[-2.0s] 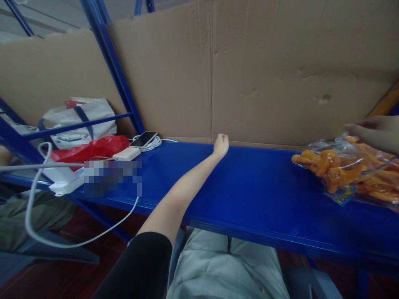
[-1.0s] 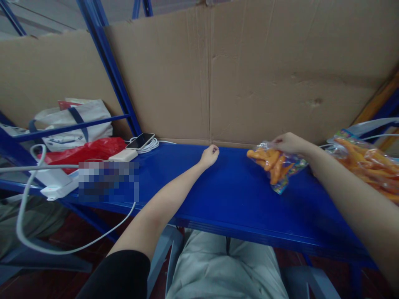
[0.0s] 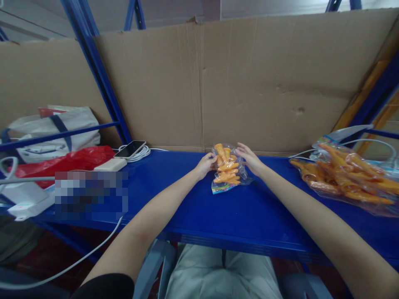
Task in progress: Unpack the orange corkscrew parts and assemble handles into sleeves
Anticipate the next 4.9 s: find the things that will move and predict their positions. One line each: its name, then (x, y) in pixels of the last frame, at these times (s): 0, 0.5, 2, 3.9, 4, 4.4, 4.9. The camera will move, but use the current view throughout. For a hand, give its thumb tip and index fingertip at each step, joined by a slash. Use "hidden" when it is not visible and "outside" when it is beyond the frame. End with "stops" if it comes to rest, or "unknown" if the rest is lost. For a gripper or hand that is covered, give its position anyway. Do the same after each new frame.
clear plastic bag with colorful header: (229, 169) (229, 173) (233, 181) (234, 177) (234, 177) (230, 172) (230, 171)
left hand: (221, 154)/(215, 158) (221, 154)/(214, 157) (220, 162)/(218, 161) (227, 163)/(222, 163) (226, 163)/(221, 162) (221, 157)/(217, 158) (226, 187)/(230, 173)
right hand: (234, 150)/(235, 145) (234, 152)/(234, 147) (241, 163)/(239, 160) (248, 149)/(256, 154) (249, 148)/(257, 154) (245, 156)/(251, 157) (237, 201)/(240, 190)

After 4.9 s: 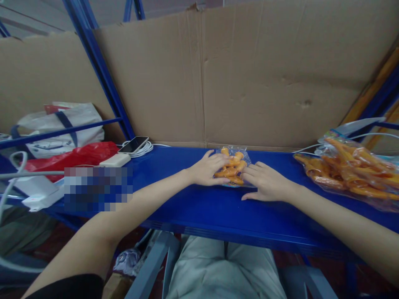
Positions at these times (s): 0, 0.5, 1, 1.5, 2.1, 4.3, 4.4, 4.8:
clear plastic bag with colorful header: (233, 166) (231, 162) (230, 143) (234, 130) (234, 115) hidden (155, 150) (155, 150)
bunch of orange corkscrew parts: hidden hidden hidden hidden (233, 151) (225, 155) stops
left hand: (228, 182)/(232, 168) (216, 171)/(228, 162) (221, 137)/(220, 137) (224, 112)/(223, 113) (216, 90)/(218, 102) unknown
right hand: (239, 197)/(242, 185) (251, 168)/(248, 172) (245, 133)/(243, 134) (246, 104)/(246, 105) (250, 84)/(247, 90) (224, 166)/(220, 160) (224, 166)/(220, 159) (229, 166)/(227, 160)

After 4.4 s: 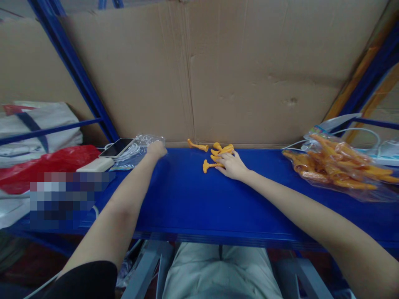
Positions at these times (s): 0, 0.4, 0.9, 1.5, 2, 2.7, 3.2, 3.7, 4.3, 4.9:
clear plastic bag with colorful header: (338, 151) (338, 151) (338, 151) (338, 151) (338, 146) (330, 144) (275, 128) (223, 136) (226, 132) (221, 125)
bunch of orange corkscrew parts: (216, 154) (219, 154) (219, 154) (224, 152) (227, 152) (231, 152) (234, 153) (230, 153) stops
right hand: (216, 165)/(212, 159) (220, 165)/(219, 159) (225, 161)/(225, 160) (242, 155)/(243, 150) (305, 135)/(320, 130) (311, 141)/(316, 135) (256, 122)/(253, 115) (226, 127)/(221, 121) (231, 116)/(233, 116) (237, 101)/(239, 100)

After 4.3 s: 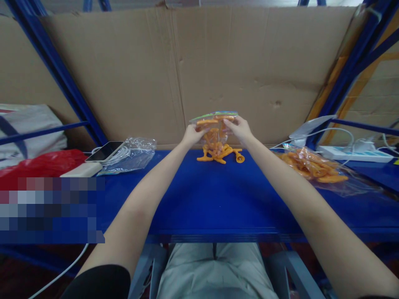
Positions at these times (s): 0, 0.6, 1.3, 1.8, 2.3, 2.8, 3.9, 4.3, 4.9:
clear plastic bag with colorful header: (214, 135) (211, 128) (203, 126) (200, 111) (192, 91) (208, 140) (229, 128) (223, 131) (217, 151)
left hand: (210, 129)/(208, 126) (195, 114)/(193, 114) (187, 114)/(184, 115) (181, 96)/(177, 92) (159, 87)/(172, 95) (201, 150)/(198, 146) (199, 140)/(201, 145) (216, 158)/(217, 161) (195, 143)/(200, 153)
right hand: (221, 119)/(223, 119) (227, 104)/(229, 103) (221, 104)/(221, 104) (224, 82)/(223, 84) (230, 93)/(223, 107) (221, 140)/(231, 149) (239, 132)/(237, 137) (234, 135)/(232, 139) (233, 138)/(231, 145)

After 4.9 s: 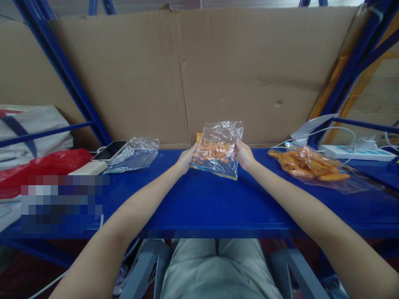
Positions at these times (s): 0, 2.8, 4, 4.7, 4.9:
clear plastic bag with colorful header: (219, 149) (136, 152) stops
clear plastic bag with colorful header: (311, 161) (311, 161) (298, 131) (216, 134) (217, 140)
left hand: (197, 142)/(202, 152) (166, 158)/(165, 155) (212, 156)/(216, 150) (214, 138)/(214, 128) (214, 135)/(216, 133)
right hand: (235, 137)/(233, 144) (223, 158)/(221, 159) (289, 130)/(290, 125) (226, 138)/(223, 125) (224, 143)/(225, 127)

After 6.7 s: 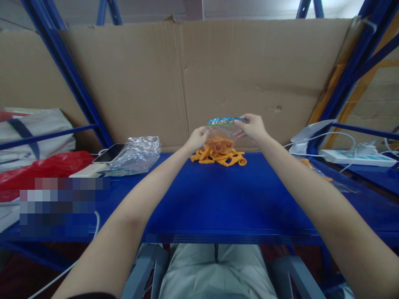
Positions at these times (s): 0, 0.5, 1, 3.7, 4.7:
clear plastic bag with colorful header: (223, 135) (222, 131) (217, 126) (136, 155) (135, 156)
clear plastic bag of orange parts: (315, 171) (315, 171) (315, 171) (306, 170) (286, 161)
left hand: (213, 127)/(212, 129) (216, 128)/(215, 125) (208, 121)/(204, 127) (162, 159)/(160, 153) (164, 158)/(166, 155)

